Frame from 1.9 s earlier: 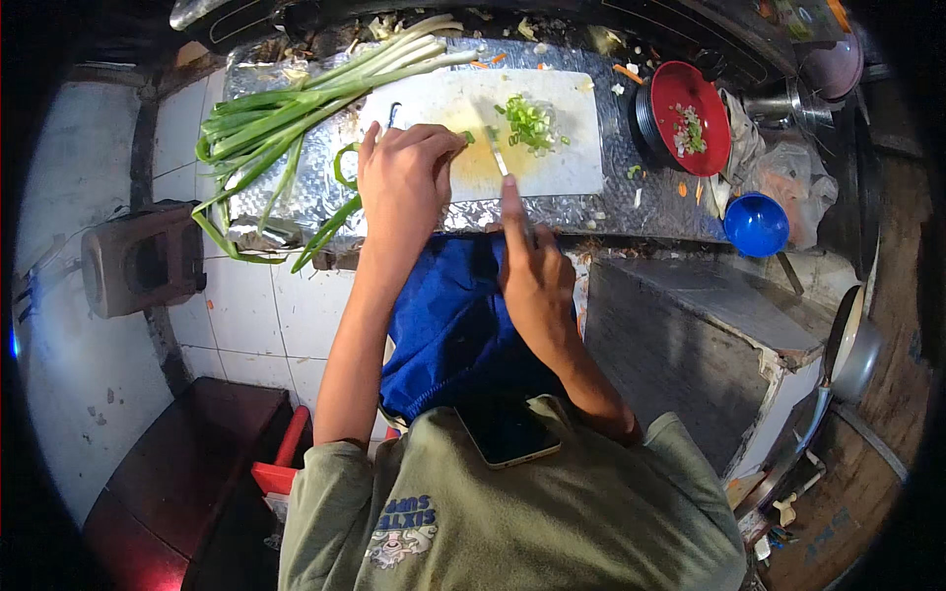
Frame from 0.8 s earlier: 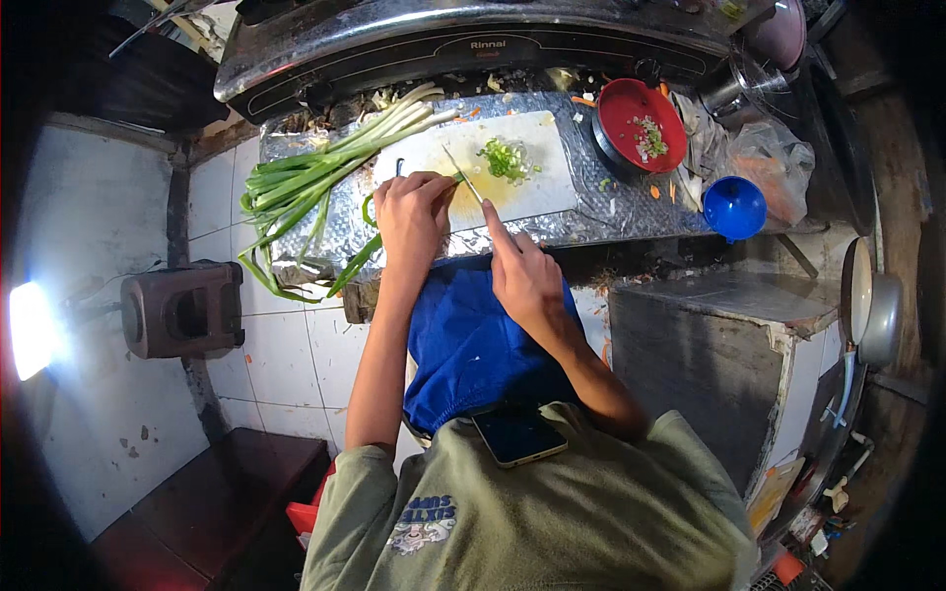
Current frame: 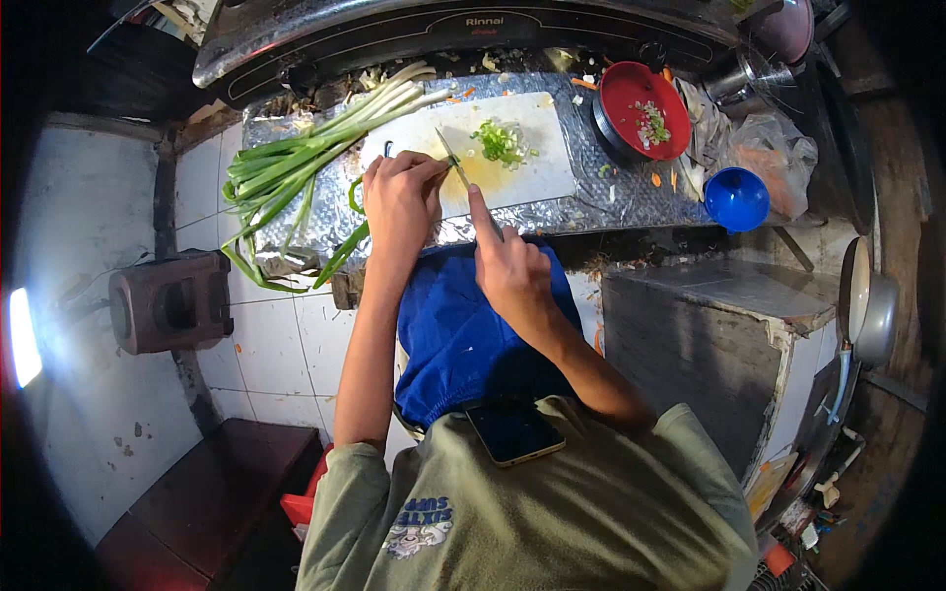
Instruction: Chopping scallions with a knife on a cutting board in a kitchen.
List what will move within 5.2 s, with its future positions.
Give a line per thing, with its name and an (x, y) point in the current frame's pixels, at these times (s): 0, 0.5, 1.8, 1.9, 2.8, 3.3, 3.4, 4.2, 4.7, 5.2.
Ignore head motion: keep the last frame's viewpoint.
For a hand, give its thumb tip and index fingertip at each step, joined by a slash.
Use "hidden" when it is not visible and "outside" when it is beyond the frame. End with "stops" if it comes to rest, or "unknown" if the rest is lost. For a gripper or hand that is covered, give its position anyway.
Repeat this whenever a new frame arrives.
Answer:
kitchen knife: (464, 176) (469, 187) (460, 174) (460, 175) (467, 187) (502, 172) (499, 172) (497, 175) (499, 178) (507, 180)
left hand: (438, 177)/(441, 167) (435, 178)/(441, 165) (434, 178)/(438, 166) (433, 177)/(438, 166) (433, 181)/(440, 168) (439, 177)/(439, 172) (440, 177)/(439, 171) (436, 177)/(439, 166) (446, 164)/(487, 134) (445, 203)/(440, 192)
right hand: (485, 248)/(474, 194) (498, 257)/(477, 202) (482, 238)/(473, 182) (481, 239)/(472, 184) (498, 256)/(476, 201) (517, 237)/(513, 181) (515, 237)/(512, 182) (517, 238)/(505, 186) (523, 242)/(507, 195) (525, 243)/(521, 195)

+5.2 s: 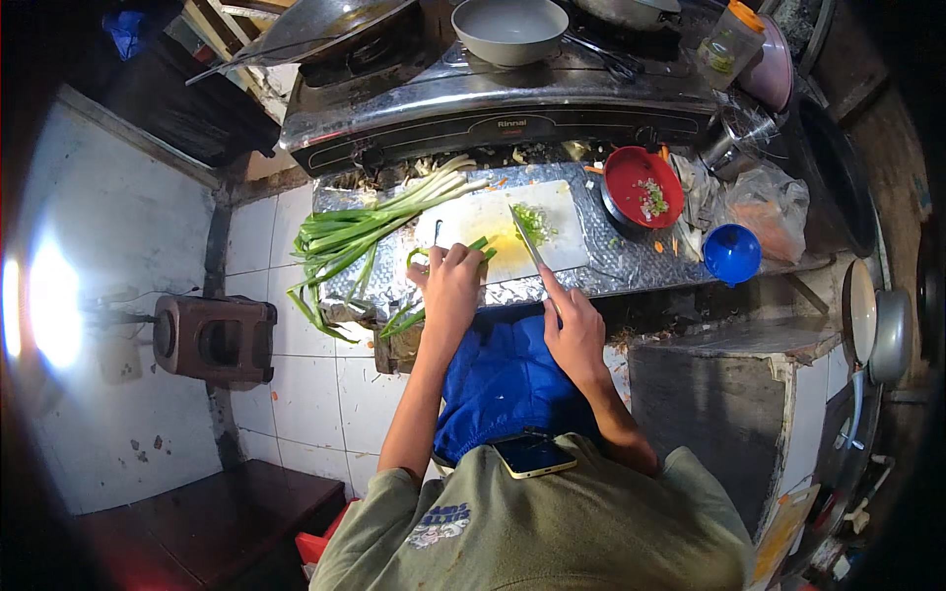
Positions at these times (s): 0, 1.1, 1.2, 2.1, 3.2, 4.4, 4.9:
kitchen knife: (534, 253) (512, 259) (511, 258) (500, 260) (519, 255) (501, 258) (524, 252)
left hand: (483, 272)/(480, 263) (470, 253)/(473, 244) (470, 253)/(473, 244) (472, 254)/(475, 243) (486, 250)/(482, 247) (483, 261)/(483, 247) (473, 257)/(487, 248)
right hand: (549, 305)/(544, 264) (528, 307)/(522, 267) (527, 307)/(522, 268) (517, 309)/(510, 266) (527, 309)/(528, 259) (516, 316)/(508, 265) (535, 308)/(536, 259)

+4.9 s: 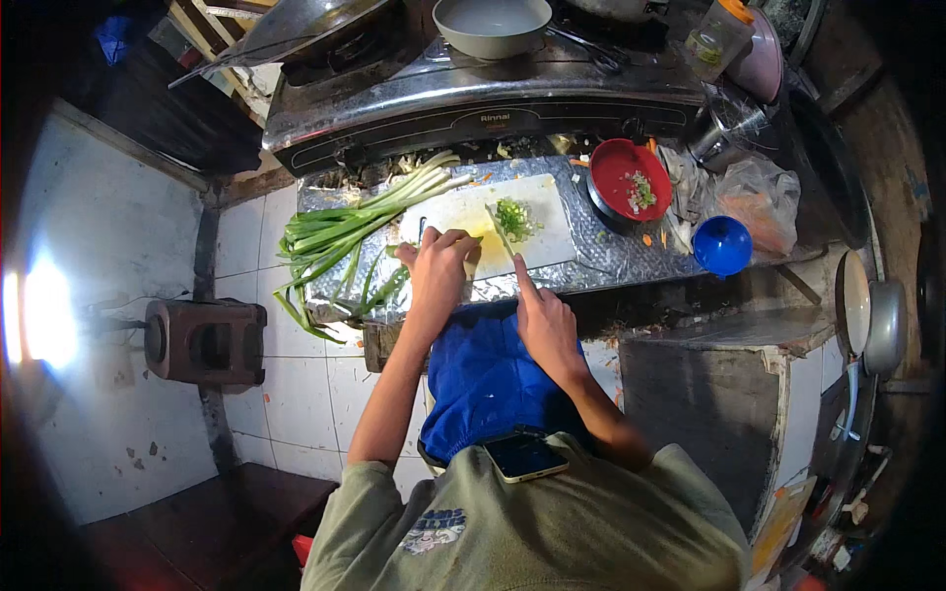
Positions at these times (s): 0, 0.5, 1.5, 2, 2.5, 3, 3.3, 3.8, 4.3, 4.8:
kitchen knife: (510, 248) (495, 254) (492, 251) (500, 255) (492, 255) (497, 262) (494, 253) (492, 248) (488, 252) (499, 244)
long green scallion leaves: (401, 270) (399, 257) (398, 256) (397, 258) (399, 262) (400, 264) (406, 281) (413, 284) stops
right hand: (522, 305)/(522, 255) (516, 304)/(509, 261) (526, 300)/(500, 255) (515, 314)/(510, 263) (506, 313)/(501, 262) (522, 323)/(505, 269) (516, 315)/(503, 262) (507, 303)/(503, 255) (498, 313)/(493, 261) (511, 302)/(509, 251)

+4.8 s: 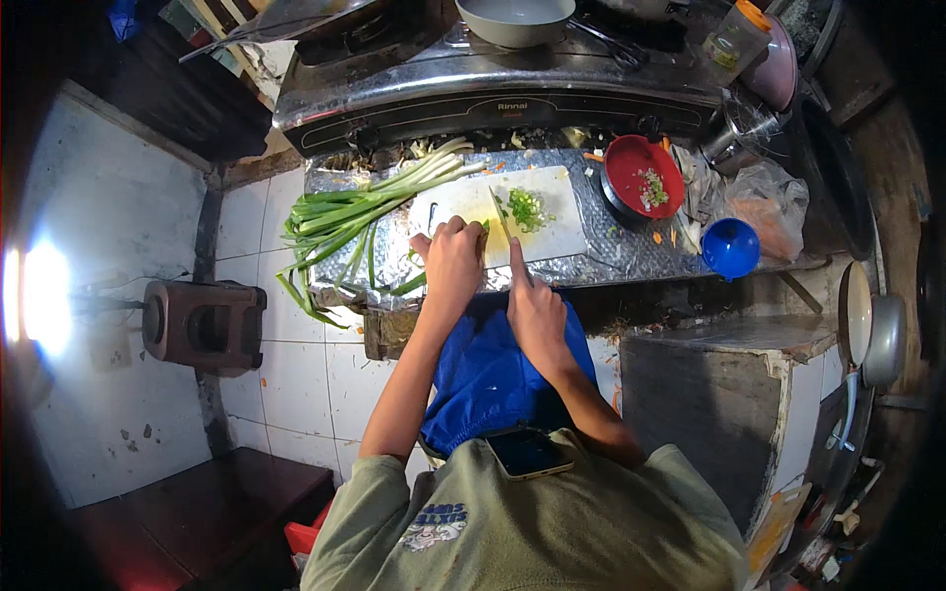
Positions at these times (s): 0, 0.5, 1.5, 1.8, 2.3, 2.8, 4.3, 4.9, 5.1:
long green scallion leaves: (420, 273) (403, 242) (403, 242) (410, 258) stops

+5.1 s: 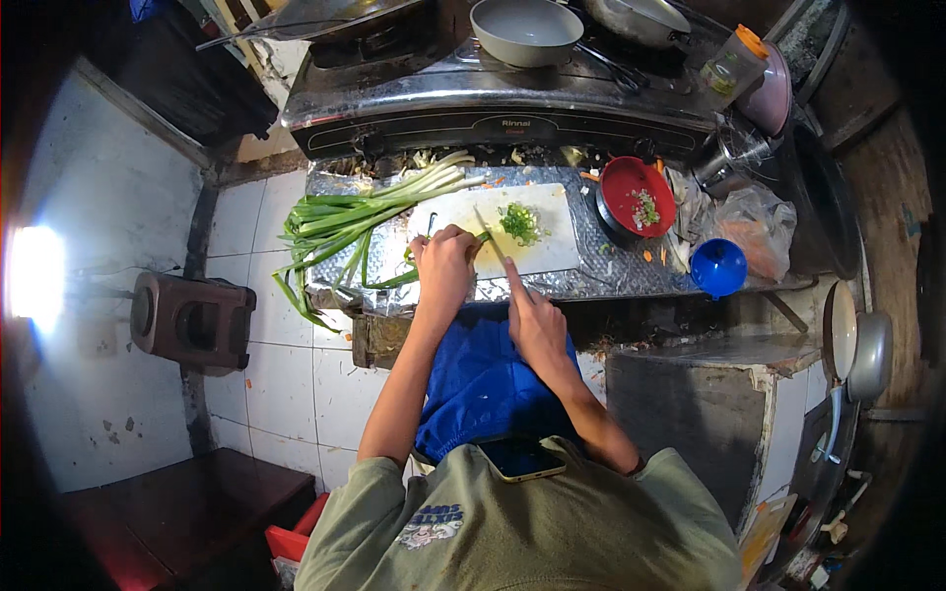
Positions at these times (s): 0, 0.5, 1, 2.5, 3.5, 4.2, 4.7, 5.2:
kitchen knife: (500, 251) (499, 254) (500, 254) (493, 255) (493, 253) (484, 253) (522, 249) (493, 256)
right hand: (512, 304)/(510, 259) (511, 306)/(507, 260) (515, 310)/(508, 260) (514, 299)/(499, 261) (509, 301)/(501, 262) (497, 307)/(488, 263) (531, 298)/(528, 258) (506, 301)/(502, 263)

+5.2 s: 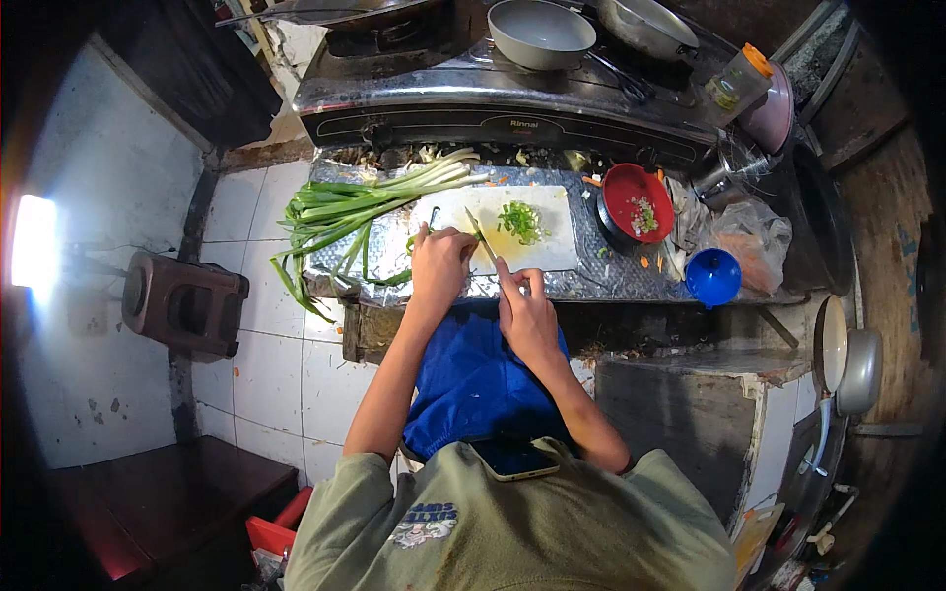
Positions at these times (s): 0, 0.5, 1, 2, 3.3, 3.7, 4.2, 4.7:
kitchen knife: (492, 253) (488, 255) (501, 255) (485, 256) (509, 250) (507, 259) (506, 261) (509, 268)
left hand: (472, 248)/(473, 244) (473, 247)/(474, 242) (471, 246)/(474, 240) (464, 250)/(470, 246) (462, 254)/(468, 249) (462, 249)/(471, 233) (453, 261)/(484, 235) (456, 249)/(481, 220)
right hand: (503, 298)/(501, 260) (500, 305)/(495, 263) (514, 306)/(509, 267) (498, 302)/(492, 265) (519, 299)/(517, 265) (523, 306)/(515, 271) (526, 310)/(509, 276) (525, 320)/(514, 287)

